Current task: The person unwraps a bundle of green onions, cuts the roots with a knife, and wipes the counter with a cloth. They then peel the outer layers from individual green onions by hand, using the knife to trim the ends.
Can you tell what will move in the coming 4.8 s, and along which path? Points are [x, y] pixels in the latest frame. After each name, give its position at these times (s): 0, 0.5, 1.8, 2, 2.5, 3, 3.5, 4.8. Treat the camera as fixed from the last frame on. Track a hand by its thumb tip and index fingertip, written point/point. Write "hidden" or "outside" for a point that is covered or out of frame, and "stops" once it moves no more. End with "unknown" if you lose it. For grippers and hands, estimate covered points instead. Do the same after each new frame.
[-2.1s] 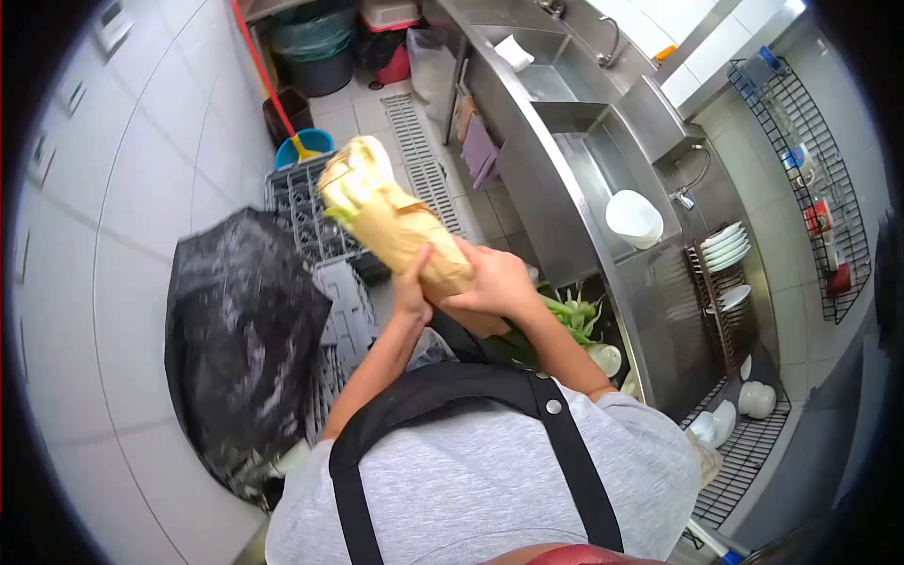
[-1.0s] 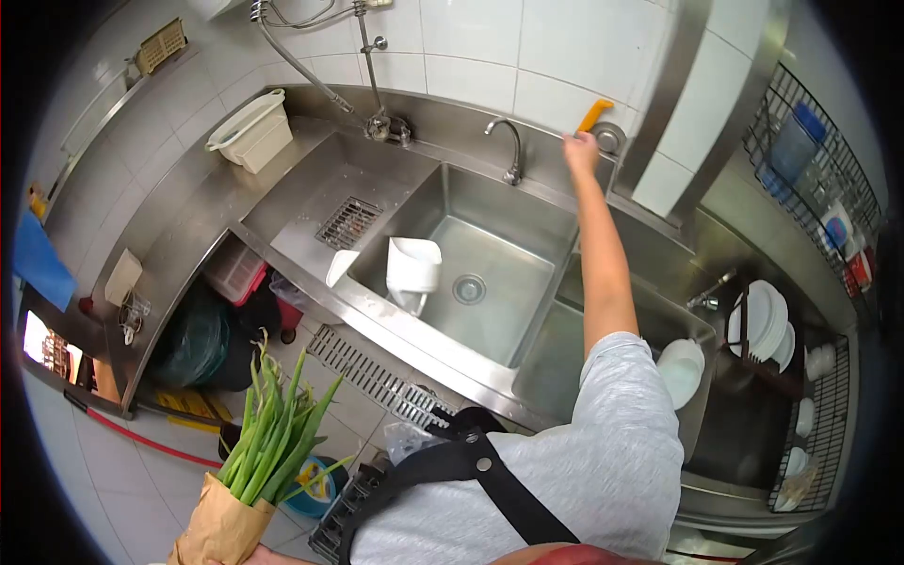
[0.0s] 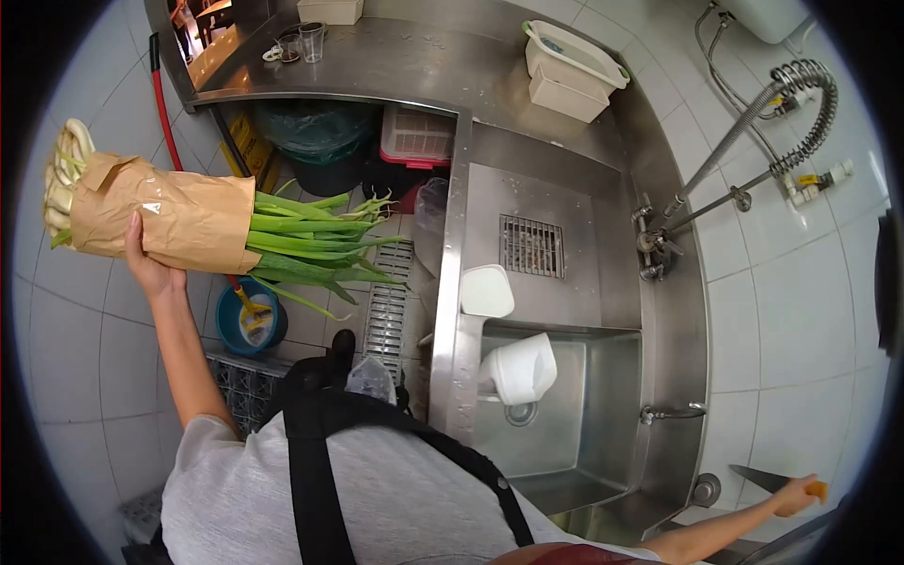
bundle of green onions: [219, 226] [221, 54] [391, 61] [391, 61] [391, 61] [399, 68] [392, 68] [386, 54]
knife with orange handle: [781, 484] [727, 337] [535, 179] [541, 176] [532, 114] [500, 120] [499, 91] [476, 79]
brown paper wrapper: [167, 215] [224, 38] [413, 47] [413, 47] [413, 47] [419, 57] [415, 54] [403, 49]
left hand: [132, 215]/[144, 197] [222, 27]/[233, 12] [509, 132]/[521, 115] [530, 165]/[526, 174] [472, 73]/[477, 61] [416, 67]/[429, 42] [415, 64]/[427, 42] [471, 64]/[471, 65]
right hand: [818, 472]/[811, 491] [773, 288]/[781, 314] [524, 148]/[539, 150] [526, 140]/[541, 140] [538, 99]/[552, 105] [518, 139]/[511, 139] [539, 126]/[518, 97] [465, 85]/[460, 97]

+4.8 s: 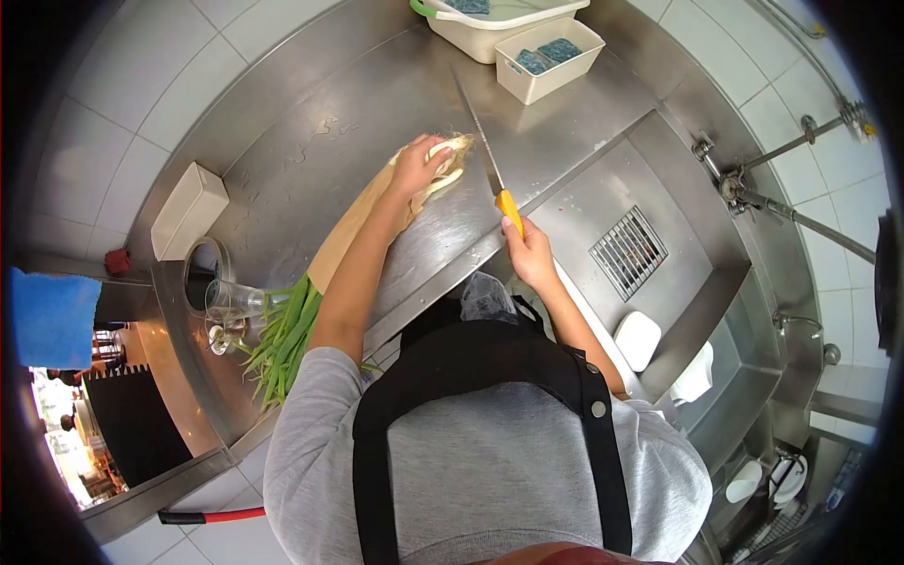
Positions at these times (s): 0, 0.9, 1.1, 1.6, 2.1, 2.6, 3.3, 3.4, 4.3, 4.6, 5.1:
bundle of green onions: [342, 251] [340, 247] [340, 248] [341, 246] [339, 241] [339, 239] [339, 238] [339, 238] [346, 247] [359, 267] [359, 267]
knife with orange handle: [497, 186] [490, 203] [487, 195] [465, 150] [481, 147] [506, 163] [490, 198] [484, 187] [501, 195] [515, 227] [516, 238]
brown paper wrapper: [356, 229] [355, 227] [355, 227] [357, 224] [354, 222] [353, 222] [356, 221] [356, 221] [364, 227] [378, 248] [378, 248]
left hand: [451, 151]/[444, 145] [448, 150]/[443, 145] [451, 154]/[446, 148] [447, 153]/[444, 147] [437, 145]/[435, 140] [456, 159]/[452, 152] [467, 156]/[457, 148] [467, 156]/[459, 147] [482, 194]/[482, 182] [503, 239]/[505, 224] [501, 229]/[498, 218]
right hand: [505, 220]/[506, 232] [499, 233]/[507, 244] [495, 226]/[505, 238] [473, 179]/[486, 192] [484, 172]/[493, 188] [523, 188]/[518, 215] [499, 227]/[500, 248] [491, 215]/[494, 232] [514, 225]/[508, 247] [524, 258]/[520, 278] [521, 271]/[517, 289]

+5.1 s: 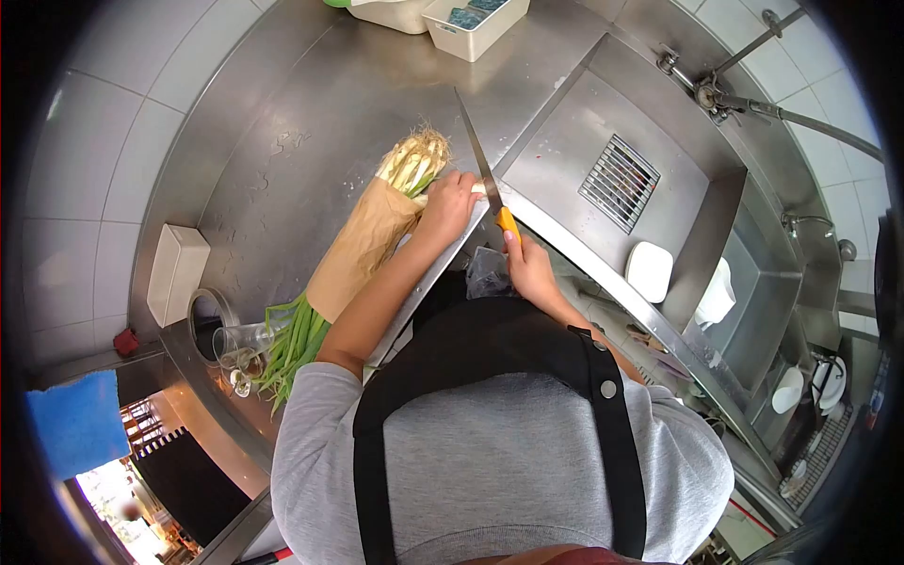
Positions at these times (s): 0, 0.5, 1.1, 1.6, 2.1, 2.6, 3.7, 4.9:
knife with orange handle: [494, 201] [488, 180] [492, 189] [532, 179] [490, 169] [490, 173] [482, 174] [517, 191]
tall clear glass: [240, 345] [240, 345] [240, 345] [240, 345] [240, 345] [244, 330] [292, 84] [292, 84]
small glass with brown liquid: [246, 371] [246, 371] [246, 371] [246, 371] [246, 371] [246, 371] [246, 371] [318, 88]
left hand: [478, 195]/[472, 185] [479, 197]/[476, 186] [456, 160]/[448, 143] [417, 174]/[424, 160] [177, 309]/[155, 311] [243, 336]/[218, 320] [256, 291]/[229, 285] [331, 109]/[318, 84]
right hand: [509, 234]/[511, 252] [497, 213]/[501, 233] [508, 219]/[501, 243] [550, 210]/[534, 229] [519, 200]/[508, 221] [516, 203]/[507, 225] [511, 200]/[504, 222] [537, 220]/[526, 240]

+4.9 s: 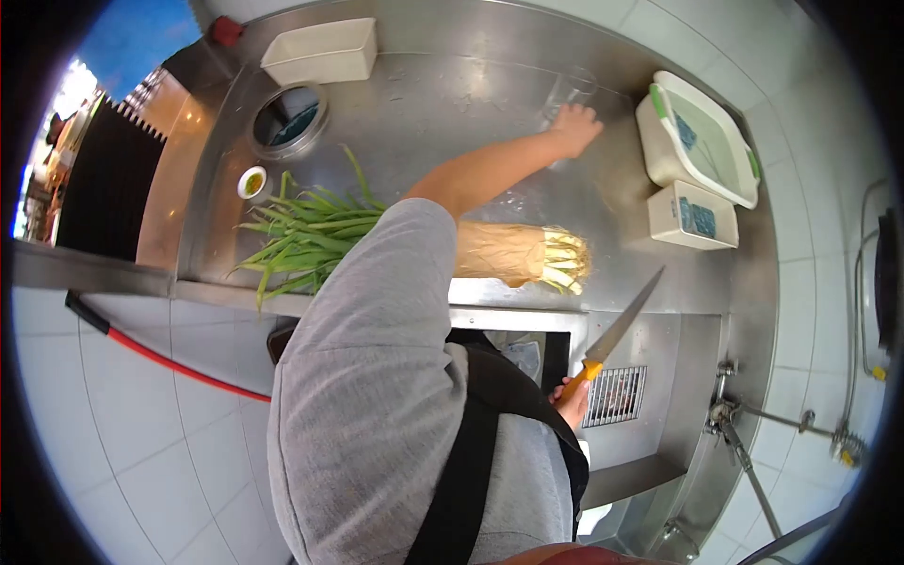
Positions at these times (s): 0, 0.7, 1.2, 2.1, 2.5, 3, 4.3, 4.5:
bundle of green onions: [463, 249] [463, 249] [463, 249] [416, 224] [392, 188] [384, 182] [366, 181] [365, 176]
knife with orange handle: [600, 352] [603, 328] [595, 337] [579, 338] [536, 310] [558, 290] [571, 228] [571, 228]
brown paper wrapper: [494, 251] [494, 251] [494, 251] [442, 224] [410, 185] [397, 181] [396, 176] [392, 172]
small white sauce dish: [253, 182] [253, 179] [369, 145] [536, 123] stops
left hand: [574, 151]/[591, 129] [273, 183]/[242, 180] [376, 160]/[351, 137] [471, 235]/[502, 187] [475, 213]/[491, 168] [484, 178]/[477, 147] [436, 163]/[427, 166] [442, 161]/[435, 164]
right hand: [591, 380]/[568, 379] [595, 360]/[572, 363] [586, 366]/[564, 369] [572, 372]/[553, 376] [540, 344]/[534, 356] [558, 327]/[557, 332] [431, 211]/[435, 191] [417, 204]/[427, 187]

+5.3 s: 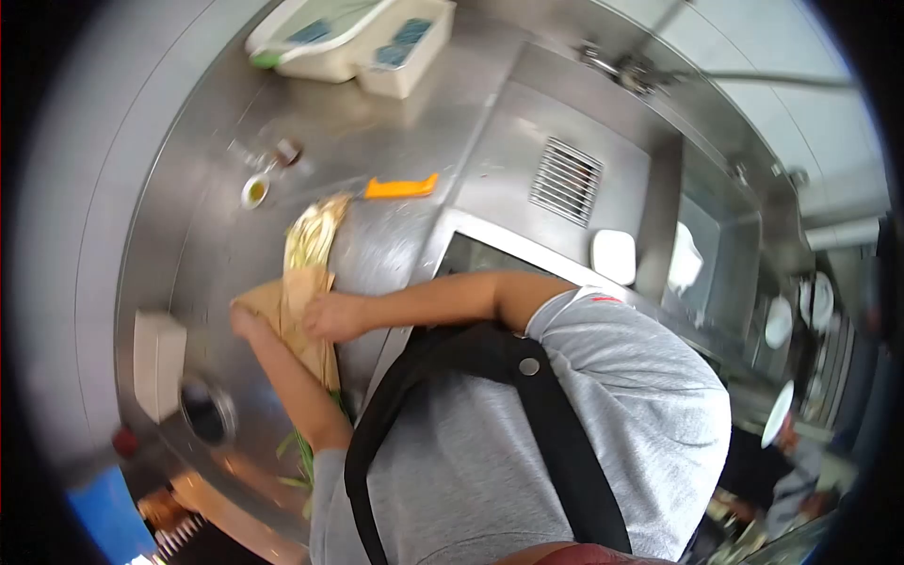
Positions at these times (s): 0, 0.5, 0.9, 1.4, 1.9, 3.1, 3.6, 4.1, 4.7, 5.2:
bundle of green onions: [311, 339] [302, 319] [303, 330] [295, 336] [299, 359] [263, 351] [273, 353] stops
knife with orange handle: [360, 192] [360, 192] [360, 192] [360, 192] [360, 192] [358, 193] [377, 189] [377, 182] [401, 249] [403, 257]
brown paper wrapper: [299, 318] [288, 310] [292, 309] [303, 319] [283, 309] [226, 329] stops
left hand: [233, 297]/[238, 292] [270, 308]/[277, 314] [282, 320]/[281, 325] [266, 309]/[266, 314] [264, 334]/[263, 335] [276, 316]/[239, 308] [308, 290]/[305, 288] [303, 328]/[300, 330] [342, 323]/[340, 328] [340, 319]/[339, 324]
right hand: [326, 343]/[318, 337] [308, 335]/[313, 319] [299, 334]/[301, 329] [341, 347]/[331, 348] [357, 353]/[349, 339] [364, 208]/[365, 182] [385, 203]/[386, 180] [382, 187]/[383, 176] [410, 255]/[418, 244] [410, 262]/[420, 252]

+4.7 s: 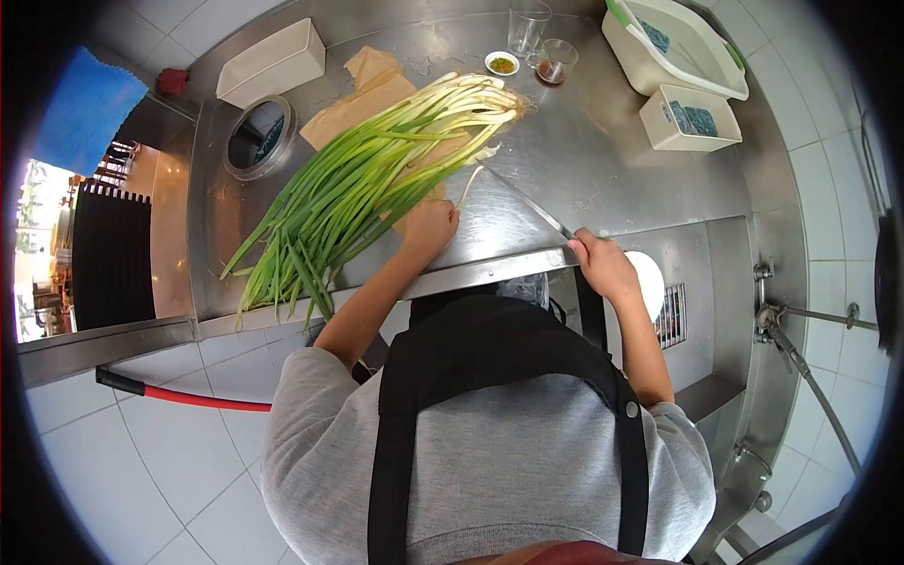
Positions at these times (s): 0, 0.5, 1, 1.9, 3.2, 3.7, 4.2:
knife with orange handle: [562, 229] [555, 233] [542, 231] [583, 175] hidden hidden hidden
left hand: [459, 214]/[450, 215] [463, 210]/[455, 212] [486, 211]/[477, 215] [419, 220]/[412, 206] [609, 564]/[607, 561] outside outside
right hand: [574, 241]/[582, 241] [567, 245]/[574, 247] [553, 242]/[561, 246] [592, 189]/[601, 177] outside outside outside

